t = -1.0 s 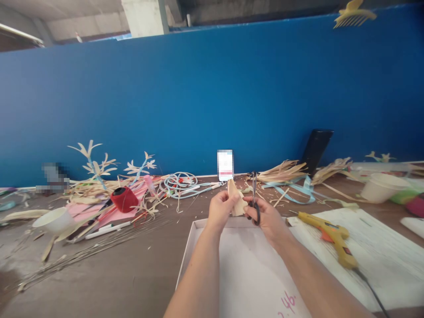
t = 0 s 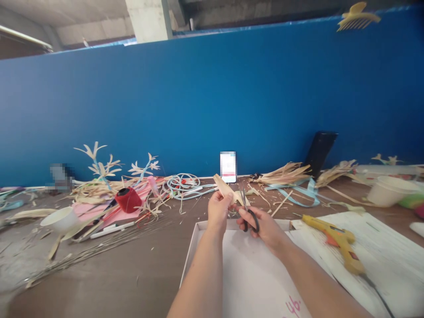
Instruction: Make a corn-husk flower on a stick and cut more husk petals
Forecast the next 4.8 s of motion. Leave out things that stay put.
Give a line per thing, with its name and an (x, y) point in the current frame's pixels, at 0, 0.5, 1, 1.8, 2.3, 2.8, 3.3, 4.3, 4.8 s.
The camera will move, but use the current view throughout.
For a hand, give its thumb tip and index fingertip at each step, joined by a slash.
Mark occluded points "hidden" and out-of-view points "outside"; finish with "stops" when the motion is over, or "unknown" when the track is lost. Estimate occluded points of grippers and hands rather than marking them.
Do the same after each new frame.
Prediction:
left hand: (232, 193)/(230, 193) (228, 192)/(226, 190) (228, 192)/(226, 191) (228, 192)/(227, 193) (229, 192)/(229, 194) (233, 195)/(233, 198) (232, 196)/(231, 199) (228, 195)/(226, 199) (224, 193)/(222, 197)
right hand: (241, 209)/(237, 210) (234, 217)/(233, 215) (234, 217)/(232, 215) (237, 216)/(235, 214) (236, 218)/(234, 215) (239, 215)/(237, 212) stops

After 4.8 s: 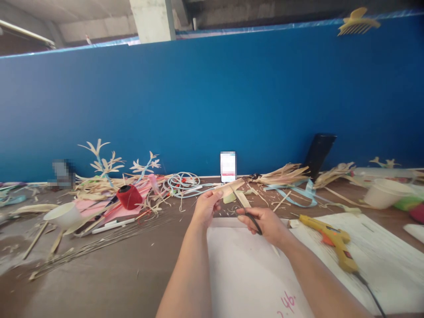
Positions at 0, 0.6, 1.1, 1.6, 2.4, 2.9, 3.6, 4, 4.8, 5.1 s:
black-handled scissors: (246, 213) (245, 214) (248, 210) (248, 214) (240, 218) (240, 217) (239, 216) stops
left hand: (223, 191)/(221, 196) (217, 187)/(216, 190) (223, 192)/(220, 198) (231, 204)/(227, 204) (229, 197)/(226, 197) stops
right hand: (239, 216)/(237, 212) (237, 218)/(235, 213) (241, 214)/(239, 211) (239, 219)/(238, 213) (232, 223)/(230, 217) stops

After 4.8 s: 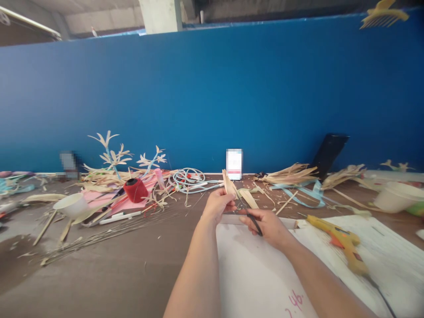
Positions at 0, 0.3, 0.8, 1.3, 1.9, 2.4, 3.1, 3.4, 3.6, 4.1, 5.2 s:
black-handled scissors: (247, 213) (246, 211) (247, 209) (247, 211) (249, 212) (251, 210) (261, 202) (264, 201) (262, 200) (252, 196) (241, 205)
pale corn husk piece: (229, 185) (230, 186) (232, 188) (232, 189) (232, 191) (228, 190) (245, 198) (246, 197) (242, 195) (227, 189) (217, 185)
left hand: (237, 195)/(234, 195) (238, 196)/(235, 196) (241, 197)/(237, 197) (234, 188)/(233, 190) (236, 191)/(234, 194) (232, 191)/(231, 193) (248, 200)/(246, 201) (250, 203)/(248, 202) (246, 200)/(243, 200) (229, 192)/(227, 192) (225, 183)/(222, 186)
right hand: (241, 217)/(238, 214) (240, 217)/(237, 214) (242, 216)/(238, 212) (241, 219)/(238, 212) (242, 218)/(238, 211) (243, 212)/(242, 209) (250, 206)/(250, 198) (253, 205)/(252, 197) (252, 204)/(250, 198) (243, 197)/(242, 198) (235, 207)/(230, 203)

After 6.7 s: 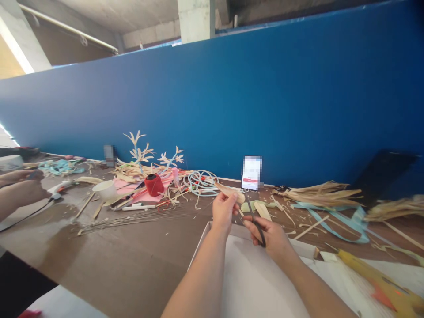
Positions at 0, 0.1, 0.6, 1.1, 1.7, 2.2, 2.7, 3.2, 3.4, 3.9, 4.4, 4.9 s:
black-handled scissors: (253, 220) (253, 220) (253, 221) (256, 224) (261, 222) (265, 222) (267, 223) (267, 224) (266, 223) stops
pale corn husk piece: (229, 193) (229, 193) (236, 188) (243, 191) (244, 193) (244, 194) (243, 194) (242, 193) (244, 192) (247, 194) stops
left hand: (238, 192)/(235, 194) (238, 192)/(235, 194) (238, 192)/(237, 197) (244, 196)/(243, 199) (245, 197)/(243, 201) (244, 197)/(239, 204) (242, 196)/(237, 203) (239, 194)/(236, 201) (240, 194)/(236, 200) (245, 197)/(239, 204) stops
right hand: (245, 220)/(242, 219) (246, 220)/(242, 218) (247, 223)/(242, 219) (248, 224)/(244, 221) (252, 221)/(247, 219) (257, 225)/(252, 221) (260, 226)/(255, 224) (259, 226)/(254, 223) (258, 226)/(253, 222) (257, 224)/(252, 219) stops

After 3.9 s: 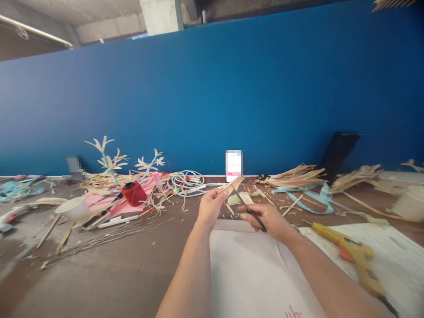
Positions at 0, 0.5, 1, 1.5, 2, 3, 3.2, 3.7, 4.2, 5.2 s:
black-handled scissors: (248, 210) (248, 210) (248, 210) (249, 209) (251, 209) (241, 216) stops
pale corn husk piece: (230, 188) (230, 189) (230, 189) (230, 189) (234, 192) (223, 185) (223, 185) (222, 185) (225, 189) (226, 189)
left hand: (227, 191)/(224, 199) (227, 191)/(223, 198) (227, 191)/(224, 198) (227, 191)/(224, 197) (233, 199)/(231, 202) (229, 193)/(225, 195) stops
right hand: (241, 215)/(237, 211) (241, 215)/(237, 209) (240, 215)/(237, 209) (241, 215)/(239, 212) (243, 213)/(240, 208) (232, 219)/(231, 217) (232, 218)/(231, 217) (232, 219)/(231, 215) stops

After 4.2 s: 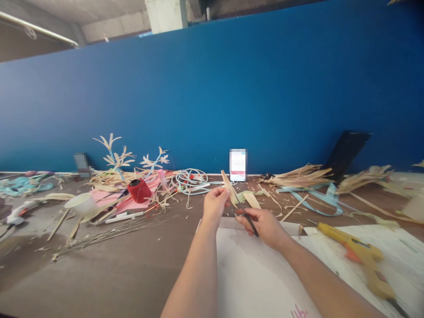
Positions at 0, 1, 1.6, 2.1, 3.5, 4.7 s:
black-handled scissors: (245, 214) (246, 212) (247, 210) (247, 211) (258, 200) (263, 198)
pale corn husk piece: (229, 187) (231, 187) (234, 188) (233, 188) (242, 204) (245, 200)
left hand: (230, 189)/(229, 192) (231, 190)/(231, 189) (235, 192)/(235, 192) (234, 192)/(233, 193) (242, 196)/(239, 202) (246, 200)/(244, 202)
right hand: (237, 218)/(235, 213) (239, 218)/(236, 212) (240, 215)/(236, 209) (240, 217)/(236, 211) (246, 211)/(248, 199) (249, 202)/(251, 196)

